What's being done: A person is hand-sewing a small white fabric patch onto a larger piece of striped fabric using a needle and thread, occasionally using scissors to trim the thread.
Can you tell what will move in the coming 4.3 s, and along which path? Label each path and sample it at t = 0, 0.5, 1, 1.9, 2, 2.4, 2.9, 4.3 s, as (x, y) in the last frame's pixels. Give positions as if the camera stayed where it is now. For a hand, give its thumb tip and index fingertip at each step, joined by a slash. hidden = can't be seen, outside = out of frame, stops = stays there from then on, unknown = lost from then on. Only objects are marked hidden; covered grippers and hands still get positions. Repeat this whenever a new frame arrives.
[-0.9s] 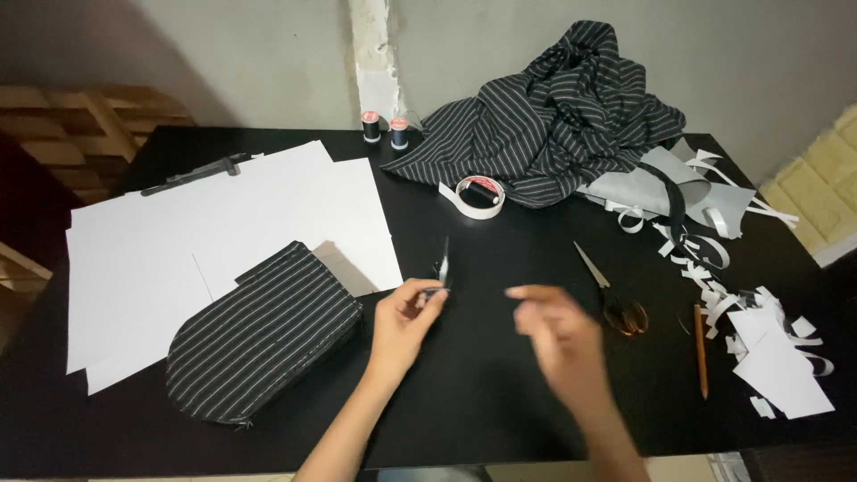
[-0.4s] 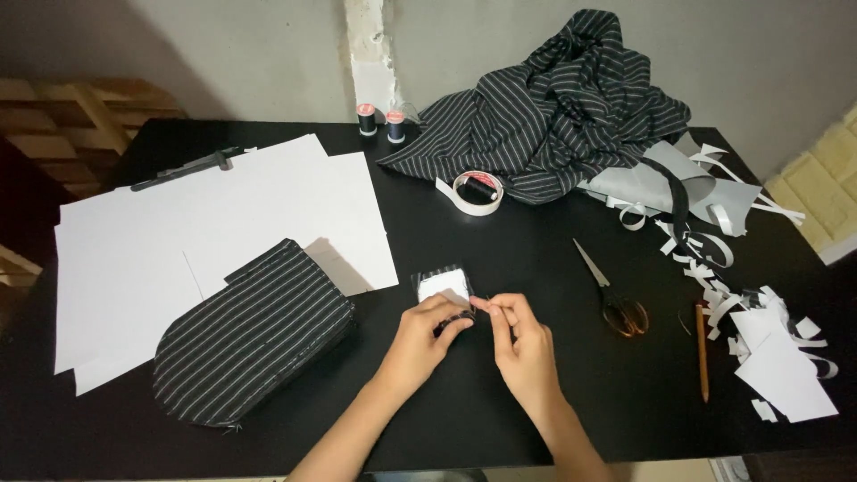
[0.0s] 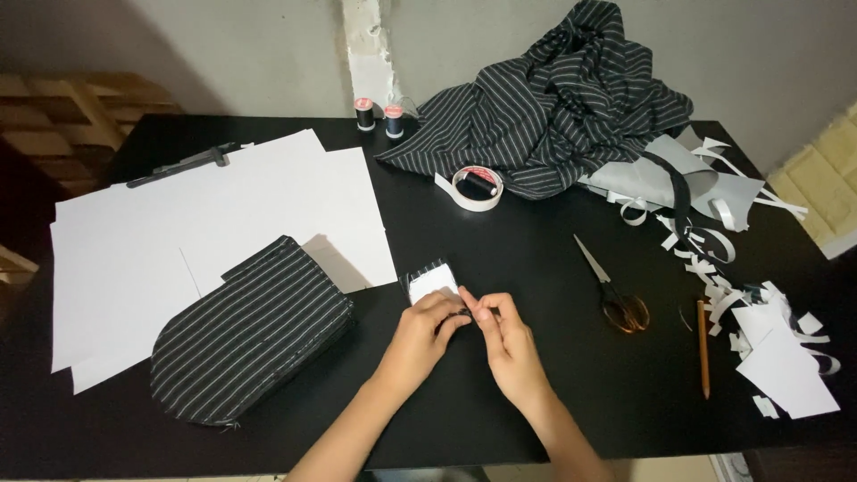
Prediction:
small striped fabric piece with white patch: (434, 289) (432, 284) (462, 287) (443, 284) (439, 285) (447, 288) (457, 291) (462, 293)
sewing needle with thread: hidden (453, 295) (460, 305) (469, 311) (471, 314) (480, 321) (484, 331) hidden
left hand: (466, 318)/(469, 312) (448, 296)/(448, 302) (465, 308)/(469, 307) (462, 316)/(464, 312) (461, 318)/(466, 311) (470, 326)/(473, 317) (469, 332)/(475, 324) (473, 337)/(485, 322)
right hand: (481, 311)/(478, 319) (483, 316)/(471, 309) (478, 321)/(475, 311) (480, 328)/(472, 316) (481, 329)/(474, 321) (498, 331)/(487, 335) (503, 336)/(489, 337) (494, 327)/(492, 343)

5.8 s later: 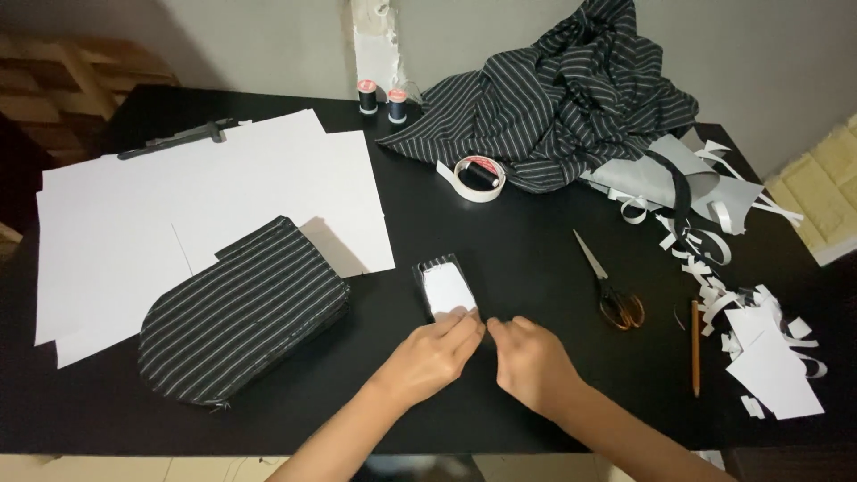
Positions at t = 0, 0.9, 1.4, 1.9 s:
small striped fabric piece with white patch: (446, 292) (446, 272) (441, 271) (442, 288)
left hand: (466, 324)/(478, 320) (469, 317)/(474, 308) (454, 312)/(468, 305) (452, 321)/(471, 319)
right hand: (501, 337)/(497, 332) (503, 331)/(506, 337) (493, 322)/(491, 331) (494, 318)/(487, 328)

